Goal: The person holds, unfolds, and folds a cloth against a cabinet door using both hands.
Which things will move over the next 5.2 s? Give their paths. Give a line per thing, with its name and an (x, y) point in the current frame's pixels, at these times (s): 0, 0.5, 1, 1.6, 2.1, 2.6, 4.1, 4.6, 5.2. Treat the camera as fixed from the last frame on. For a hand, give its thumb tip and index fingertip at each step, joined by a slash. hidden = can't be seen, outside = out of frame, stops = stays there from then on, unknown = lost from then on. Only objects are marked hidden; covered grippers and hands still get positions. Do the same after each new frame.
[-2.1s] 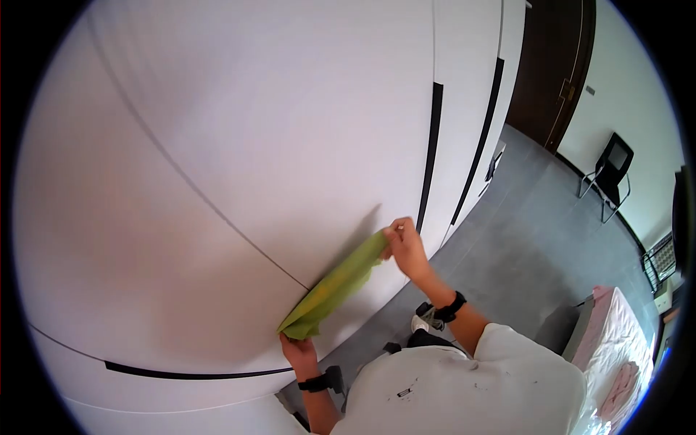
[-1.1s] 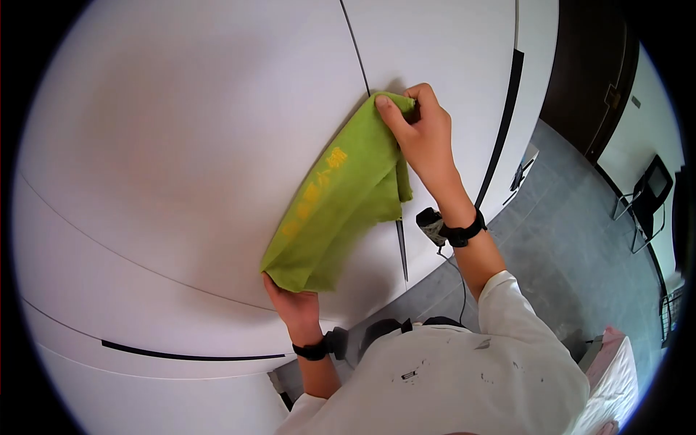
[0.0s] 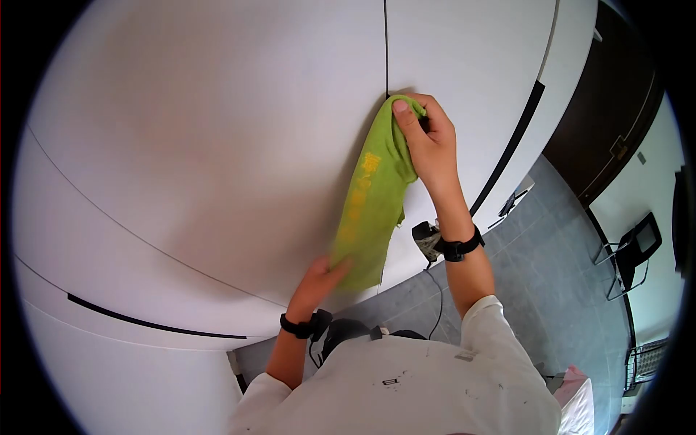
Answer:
green cloth with yellow lettering: (372, 196) (363, 208) (358, 199) (351, 213) (371, 209) (365, 210) (347, 207) (348, 202) (340, 214)
left hand: (350, 265)/(355, 257) (324, 252)/(331, 250) (285, 247)/(293, 255) (316, 263)/(328, 265) (346, 272)/(357, 266) (336, 272)/(346, 270) (308, 249)/(322, 248) (309, 256)/(318, 257) (266, 254)/(280, 256)
right hand: (397, 107)/(395, 105) (404, 135)/(425, 130) (411, 122)/(427, 118) (397, 106)/(401, 102) (398, 107)/(403, 110) (394, 108)/(400, 109) (377, 103)/(397, 119) (377, 106)/(398, 116) (407, 144)/(405, 131)

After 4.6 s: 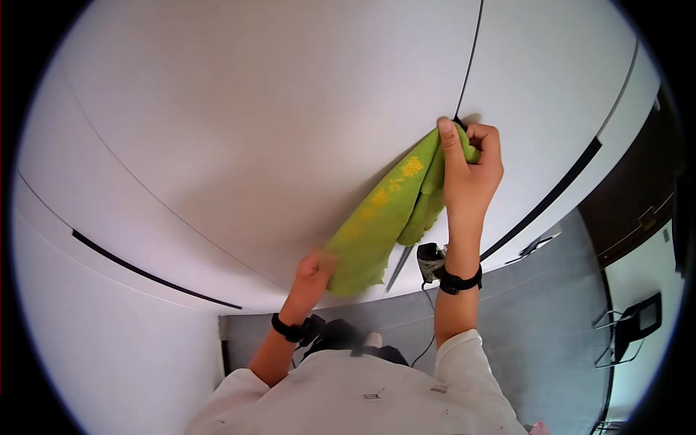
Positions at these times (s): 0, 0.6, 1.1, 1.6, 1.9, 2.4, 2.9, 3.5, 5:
green cloth with yellow lettering: (387, 212) (377, 224) (392, 226) (386, 219) (300, 256) (223, 299) (221, 304) (346, 270) (196, 240)
left hand: (331, 254)/(340, 256) (289, 242)/(302, 246) (326, 288)/(337, 289) (318, 276)/(331, 280) (258, 269)/(270, 268) (209, 291)/(214, 289) (209, 296)/(217, 295) (292, 299)/(299, 300) (152, 233)/(153, 226)
right hand: (444, 124)/(461, 140) (464, 172)/(465, 158) (472, 136)/(467, 133) (484, 141)/(496, 135) (355, 178)/(376, 177) (216, 296)/(220, 290) (217, 300)/(222, 292) (420, 200)/(436, 204) (272, 243)/(273, 228)

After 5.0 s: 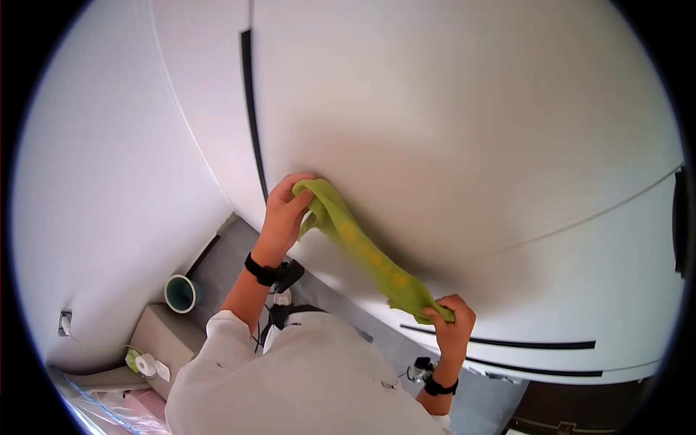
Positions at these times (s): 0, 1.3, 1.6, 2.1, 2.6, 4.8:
green cloth with yellow lettering: (368, 252) (339, 206) (432, 270) (485, 367) (430, 381) (293, 261)
left hand: (310, 188)/(314, 179) (252, 47)/(250, 52) (328, 160)/(321, 141) (434, 330)/(441, 327) (400, 315)/(403, 302) (265, 233)/(269, 235)
right hand: (425, 309)/(437, 304) (394, 302)/(397, 287) (483, 309)/(486, 306) (539, 386)/(545, 387) (506, 390)/(512, 388) (327, 271)/(333, 265)

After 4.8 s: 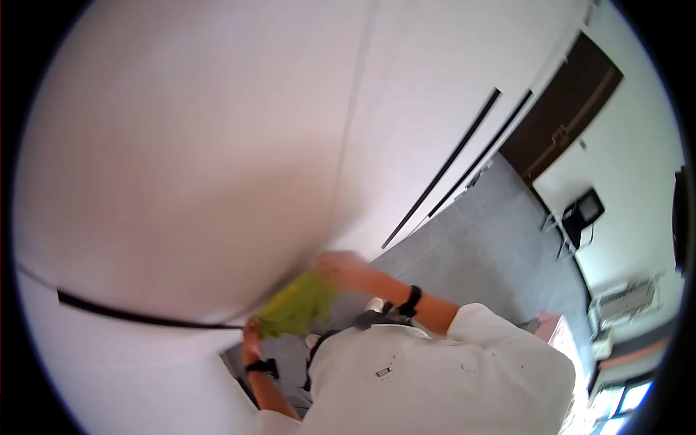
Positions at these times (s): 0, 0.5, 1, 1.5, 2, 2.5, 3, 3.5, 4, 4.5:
green cloth with yellow lettering: (296, 303) (449, 179) (445, 162) (448, 135) (430, 118) (502, 79) (505, 108) (508, 118) (511, 118) (503, 124)
left hand: (257, 320)/(260, 317) (395, 228)/(394, 225) (376, 203)/(370, 201) (404, 155)/(374, 147) (393, 144)/(371, 128) (494, 93)/(494, 68) (496, 115)/(498, 103) (501, 122)/(505, 107) (500, 116)/(493, 109) (491, 121)/(487, 113)
right hand: (322, 272)/(319, 264) (496, 128)/(497, 128) (482, 114)/(482, 114) (479, 120)/(469, 110) (449, 125)/(461, 103) (522, 96)/(530, 92) (513, 115)/(521, 103) (509, 125)/(517, 111) (517, 116)/(524, 106) (509, 121)/(514, 112)

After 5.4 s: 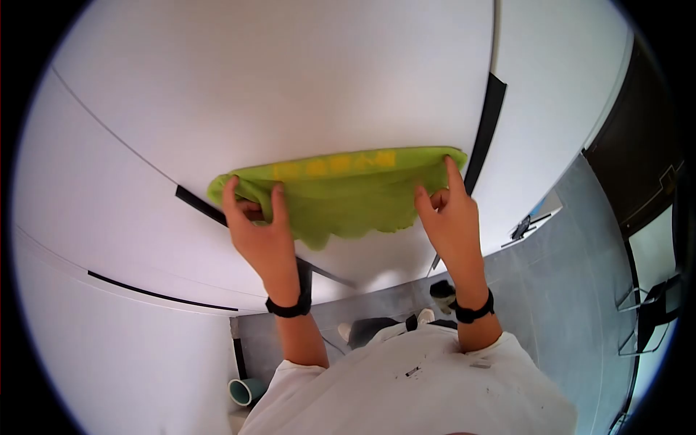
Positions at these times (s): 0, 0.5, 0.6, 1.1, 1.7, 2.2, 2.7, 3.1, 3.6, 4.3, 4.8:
green cloth with yellow lettering: (340, 194) (304, 172) (320, 177) (209, 263) (176, 261) (167, 251) (169, 254) (171, 252) (167, 249) (171, 261) (172, 266)
left hand: (277, 188)/(236, 178) (257, 184)/(200, 185) (264, 188)/(220, 184) (189, 289)/(179, 274) (166, 284)/(163, 270) (142, 277)/(154, 262) (154, 277)/(153, 269) (163, 267)/(150, 267) (167, 272)/(156, 275) (163, 271)/(152, 278) (150, 260)/(139, 266)
right hand: (420, 192)/(446, 164) (407, 132)/(455, 98) (409, 137)/(440, 106) (229, 203)/(220, 177) (198, 214)/(195, 194) (210, 198)/(200, 184) (192, 222)/(192, 210) (191, 216)/(192, 201) (174, 214)/(177, 207) (200, 237)/(182, 224) (207, 253)/(191, 253)

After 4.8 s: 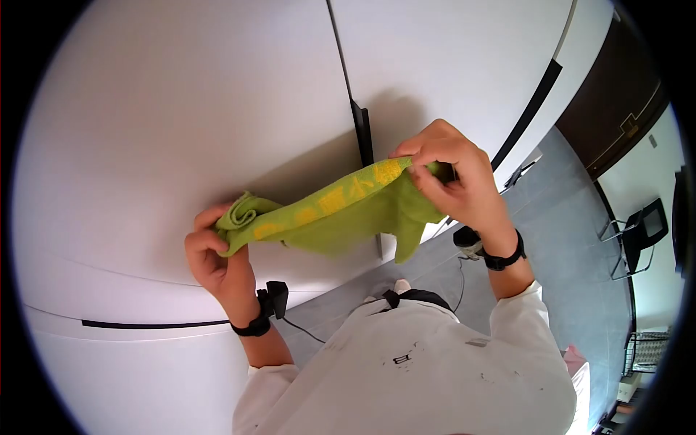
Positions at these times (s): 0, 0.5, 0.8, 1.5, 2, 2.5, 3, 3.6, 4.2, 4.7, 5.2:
green cloth with yellow lettering: (335, 211) (340, 206) (364, 199) (335, 196) (295, 234) (326, 202) (319, 176) (340, 167) (347, 168) (357, 164) (327, 183)
left hand: (239, 234)/(221, 247) (249, 248)/(235, 238) (258, 235)/(244, 218) (261, 242)/(253, 219) (251, 269)/(258, 253) (289, 225)/(288, 218) (279, 205)/(275, 193) (295, 202)/(291, 192) (301, 206)/(303, 197) (320, 201)/(320, 188) (296, 209)/(294, 193)
right hand: (418, 171)/(420, 165) (433, 162)/(415, 164) (439, 167)/(428, 154) (392, 151)/(394, 138) (335, 152)/(342, 137) (370, 125)/(376, 112) (369, 108)/(376, 95) (385, 104)/(384, 86) (382, 99)/(381, 89) (396, 92)/(394, 83) (401, 111)/(404, 100)

